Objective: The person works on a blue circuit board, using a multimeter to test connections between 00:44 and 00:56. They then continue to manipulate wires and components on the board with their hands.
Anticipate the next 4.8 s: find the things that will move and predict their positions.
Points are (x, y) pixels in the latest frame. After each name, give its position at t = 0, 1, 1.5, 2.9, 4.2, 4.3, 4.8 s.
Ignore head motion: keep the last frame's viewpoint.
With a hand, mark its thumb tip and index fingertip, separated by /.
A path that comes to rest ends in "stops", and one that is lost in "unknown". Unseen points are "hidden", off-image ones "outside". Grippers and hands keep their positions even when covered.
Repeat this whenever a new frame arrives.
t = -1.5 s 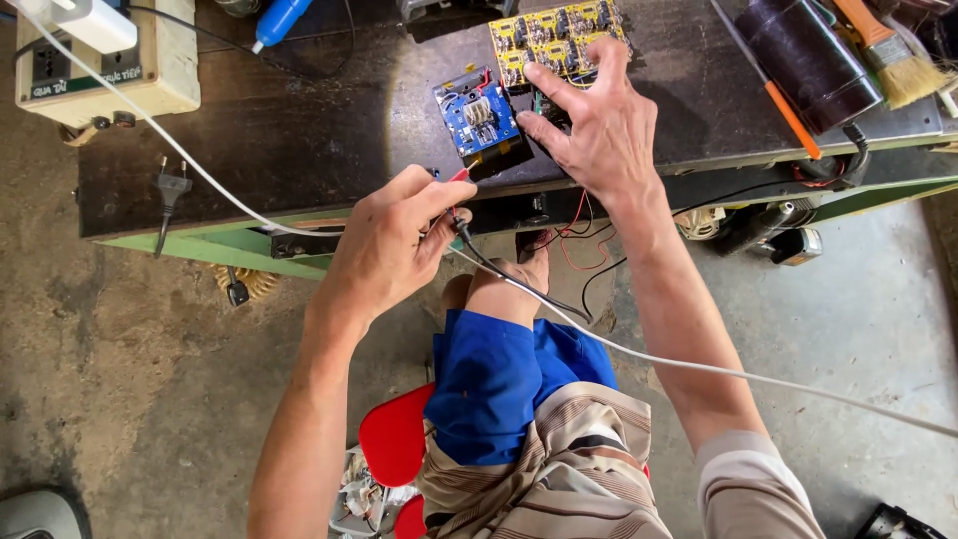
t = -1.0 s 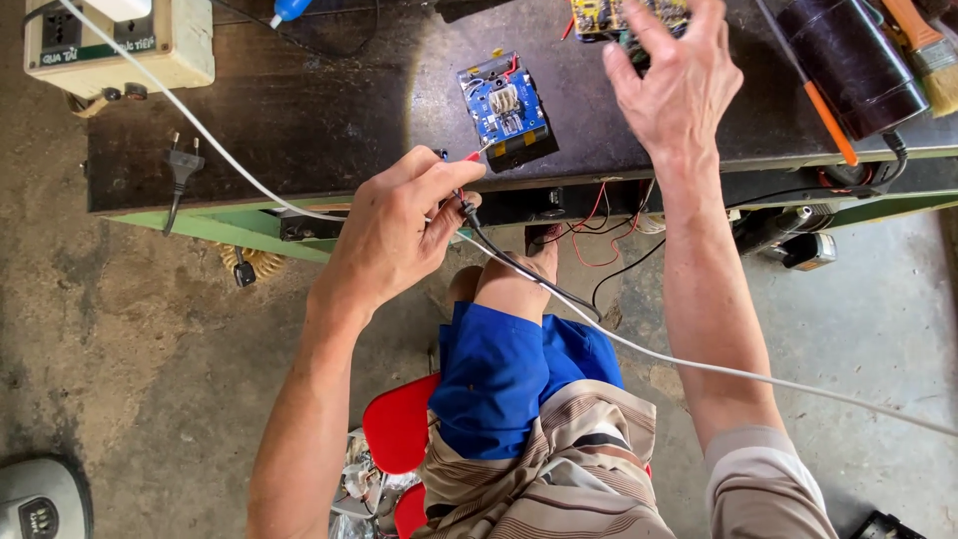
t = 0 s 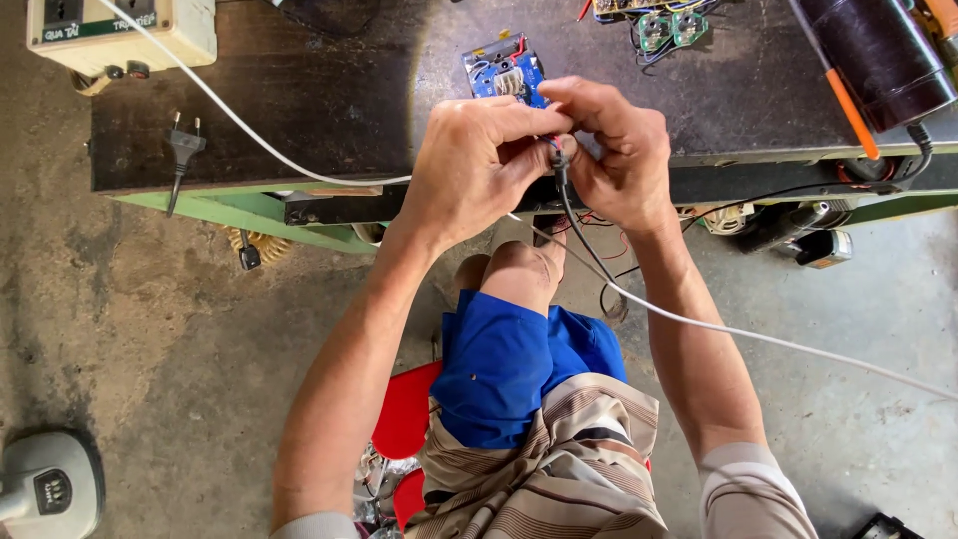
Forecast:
black cable with red and blue leads: (560, 162) (523, 140) (559, 160) (543, 121) stops
left hand: (565, 145)/(576, 132) (497, 110)/(507, 91) (565, 145)/(578, 105) (487, 121)/(498, 112) (492, 111)/(498, 111) stops
right hand: (559, 148)/(549, 94) (559, 109)/(558, 89) (554, 110)/(556, 88) (555, 88)/(556, 76) stops

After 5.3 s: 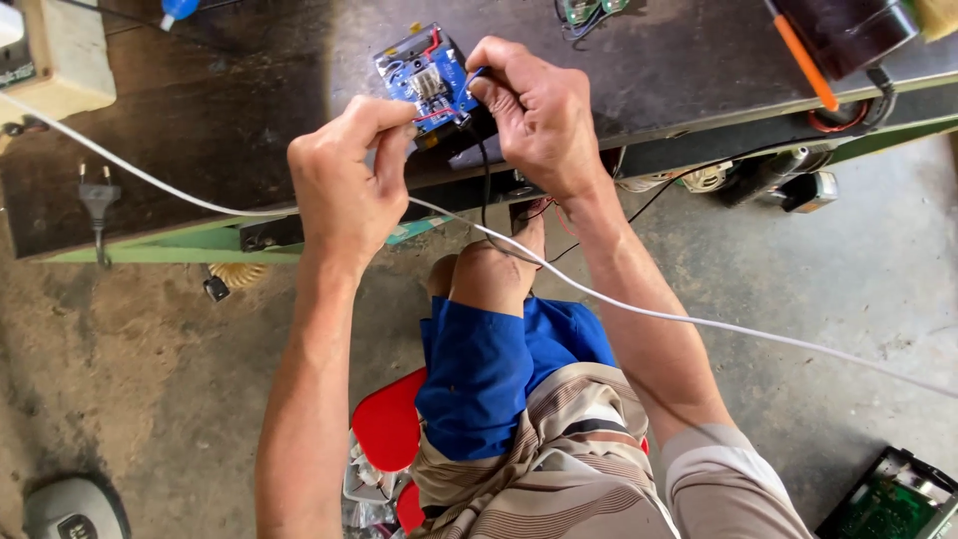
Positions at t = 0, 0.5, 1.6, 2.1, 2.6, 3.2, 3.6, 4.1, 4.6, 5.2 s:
left hand: (400, 119)/(415, 121) (400, 117)/(407, 123) (390, 118)/(402, 139) (382, 127)/(385, 147) (400, 123)/(390, 140) (403, 120)/(395, 139) (390, 119)/(390, 147) (382, 130)/(400, 139) (377, 136)/(397, 143) (392, 120)/(403, 135)
right hand: (475, 79)/(470, 71) (476, 79)/(471, 72) (475, 77)/(472, 76) (482, 73)/(489, 102) (472, 75)/(470, 82) (472, 78)/(465, 84) (470, 77)/(466, 84) (479, 80)/(472, 76) stops

